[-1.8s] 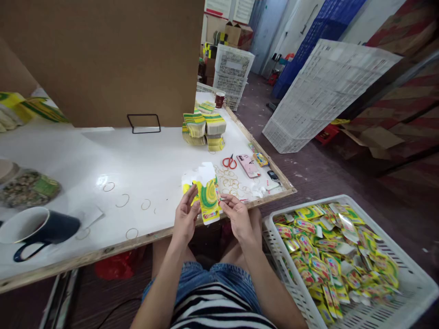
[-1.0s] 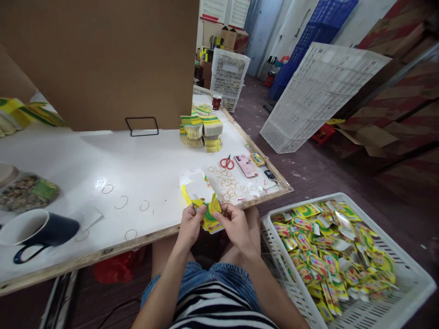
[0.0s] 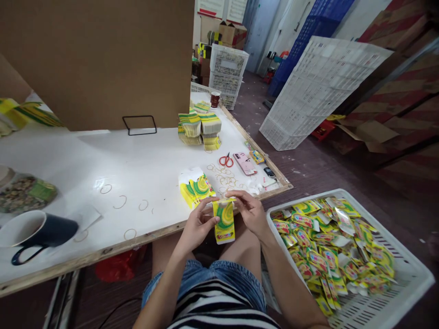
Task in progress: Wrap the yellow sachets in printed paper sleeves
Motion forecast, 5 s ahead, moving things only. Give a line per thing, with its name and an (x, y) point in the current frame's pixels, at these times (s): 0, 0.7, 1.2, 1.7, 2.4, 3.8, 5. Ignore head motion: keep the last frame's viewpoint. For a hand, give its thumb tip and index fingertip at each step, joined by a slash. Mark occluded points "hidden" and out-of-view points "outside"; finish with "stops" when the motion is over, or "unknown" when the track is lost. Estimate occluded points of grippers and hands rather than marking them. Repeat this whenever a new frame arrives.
dark blue mug: (43, 231) (43, 231) (43, 231) (43, 231) (43, 231) (35, 251) hidden
left hand: (223, 219)/(219, 200) (225, 216)/(222, 198) (230, 218)/(228, 201) (231, 217)/(229, 199) (228, 213)/(227, 195) (47, 255)/(37, 261) unknown
right hand: (235, 199)/(228, 195) (228, 210)/(227, 196) (237, 207)/(237, 204) (233, 210)/(231, 202) (238, 205)/(235, 197) (229, 210)/(230, 205) unknown

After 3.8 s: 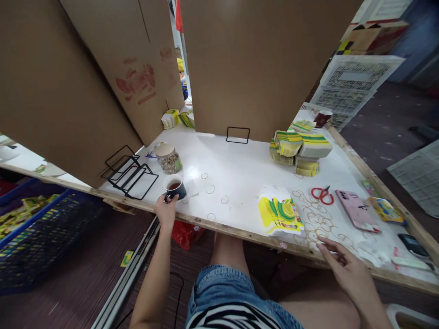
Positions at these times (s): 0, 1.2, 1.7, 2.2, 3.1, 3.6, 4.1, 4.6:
dark blue mug: (176, 190) hidden hidden hidden (176, 183) (182, 182) stops
yellow-green printed paper sleeve: (285, 211) hidden hidden hidden (285, 206) (287, 212) (289, 230) (292, 223)

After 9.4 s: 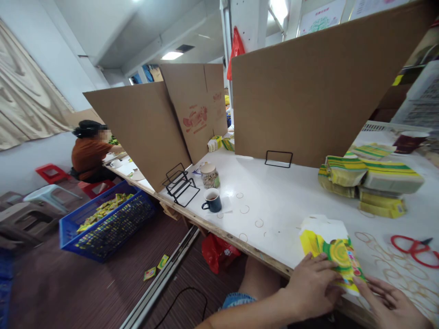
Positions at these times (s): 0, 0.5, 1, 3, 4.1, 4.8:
yellow-green printed paper sleeve: (340, 258) (352, 260) (345, 266) (347, 290) (360, 298) (378, 319)
left hand: (349, 295)/(349, 281) (345, 283)/(328, 247) (332, 259)/(333, 249) (343, 279)/(371, 281) (355, 297)/(345, 265) (379, 311)/(365, 275)

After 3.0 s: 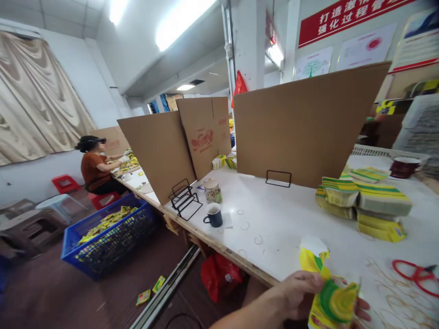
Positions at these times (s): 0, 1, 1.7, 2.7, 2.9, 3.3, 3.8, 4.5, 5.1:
yellow-green printed paper sleeve: (334, 302) (353, 318) outside (374, 325) outside hidden hidden hidden hidden
yellow-green printed paper sleeve: (315, 258) (315, 258) (315, 258) (315, 258) (315, 258) (323, 258) (333, 264) (323, 275) (327, 316)
left hand: (327, 288)/(359, 296) (347, 316)/(339, 284) (364, 325)/(353, 291) (372, 317)/(367, 288) (383, 328)/(381, 300) (336, 283)/(346, 278) (323, 257)/(323, 246) (335, 262)/(330, 255) (342, 296)/(338, 276)

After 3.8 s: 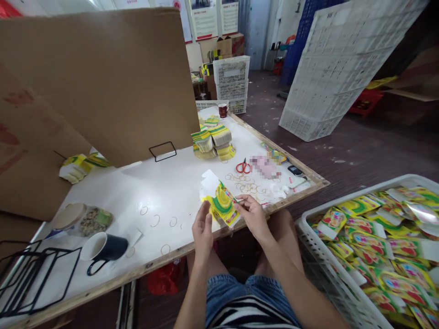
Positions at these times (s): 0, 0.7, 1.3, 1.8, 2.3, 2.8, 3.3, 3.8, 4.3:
yellow-green printed paper sleeve: (222, 201) (221, 214) (232, 237) (230, 231) (233, 233) (229, 229) (276, 212) hidden hidden
left hand: (212, 214)/(210, 203) (217, 214)/(215, 207) (229, 236)/(223, 221) (228, 230)/(224, 215) (231, 231)/(226, 213) (230, 229)/(225, 212) (232, 223)/(228, 207) (224, 222)/(227, 210) (218, 218)/(216, 208)
right hand: (233, 204)/(235, 202) (227, 220)/(230, 224) (234, 220)/(231, 223) (233, 223)/(228, 215) (232, 225)/(225, 213) (234, 223)/(230, 210) (276, 210)/(271, 207) (229, 202)/(228, 199) (230, 201)/(231, 200)

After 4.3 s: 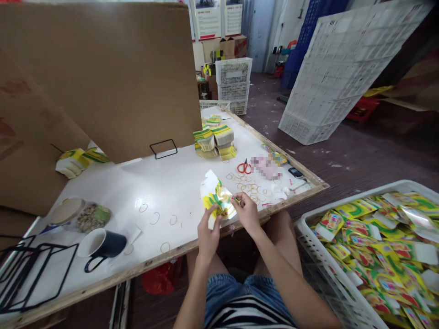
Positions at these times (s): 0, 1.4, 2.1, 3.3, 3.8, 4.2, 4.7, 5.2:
yellow-green printed paper sleeve: (219, 196) (220, 215) (233, 233) (234, 229) (332, 206) (382, 277) stops
yellow-green printed paper sleeve: hidden hidden (217, 196) (217, 196) (217, 196) (217, 199) (221, 209) (225, 210)
left hand: (220, 216)/(218, 206) (216, 214)/(214, 212) (228, 235)/(222, 219) (230, 228)/(224, 211) (228, 216)/(224, 202) (224, 217)/(222, 203) (216, 215)/(222, 208) (223, 212)/(218, 205)
right hand: (232, 199)/(233, 199) (226, 221)/(230, 227) (234, 218)/(232, 221) (236, 221)/(232, 211) (309, 201)/(310, 198) (229, 199)/(228, 191) (232, 211)/(232, 208) (231, 215)/(234, 219)

